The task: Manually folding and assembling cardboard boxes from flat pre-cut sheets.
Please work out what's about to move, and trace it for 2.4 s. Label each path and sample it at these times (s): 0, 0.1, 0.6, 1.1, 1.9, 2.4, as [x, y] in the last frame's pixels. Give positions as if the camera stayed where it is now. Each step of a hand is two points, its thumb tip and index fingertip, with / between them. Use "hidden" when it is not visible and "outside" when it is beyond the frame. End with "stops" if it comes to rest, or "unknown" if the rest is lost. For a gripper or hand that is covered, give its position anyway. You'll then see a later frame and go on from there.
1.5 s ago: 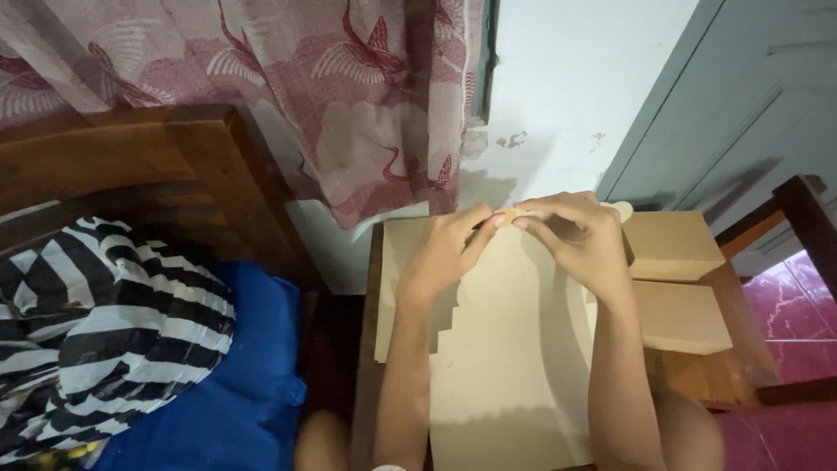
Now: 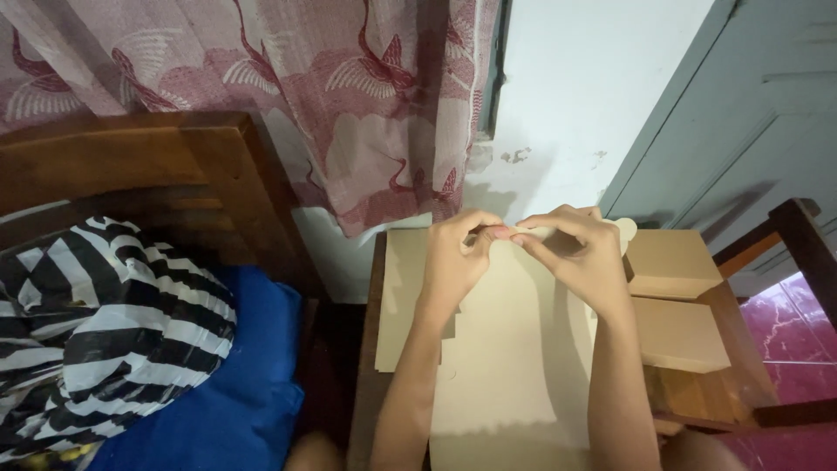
left hand: [509, 224]/[506, 234] [501, 219]/[504, 232] [516, 223]/[507, 226] [526, 223]/[521, 218] [505, 233]/[511, 217] [516, 240]/[515, 237]
right hand: [517, 238]/[519, 226] [520, 237]/[521, 224] [526, 229]/[529, 219] [527, 227]/[527, 217] [540, 217]/[536, 209] [521, 224]/[532, 221]

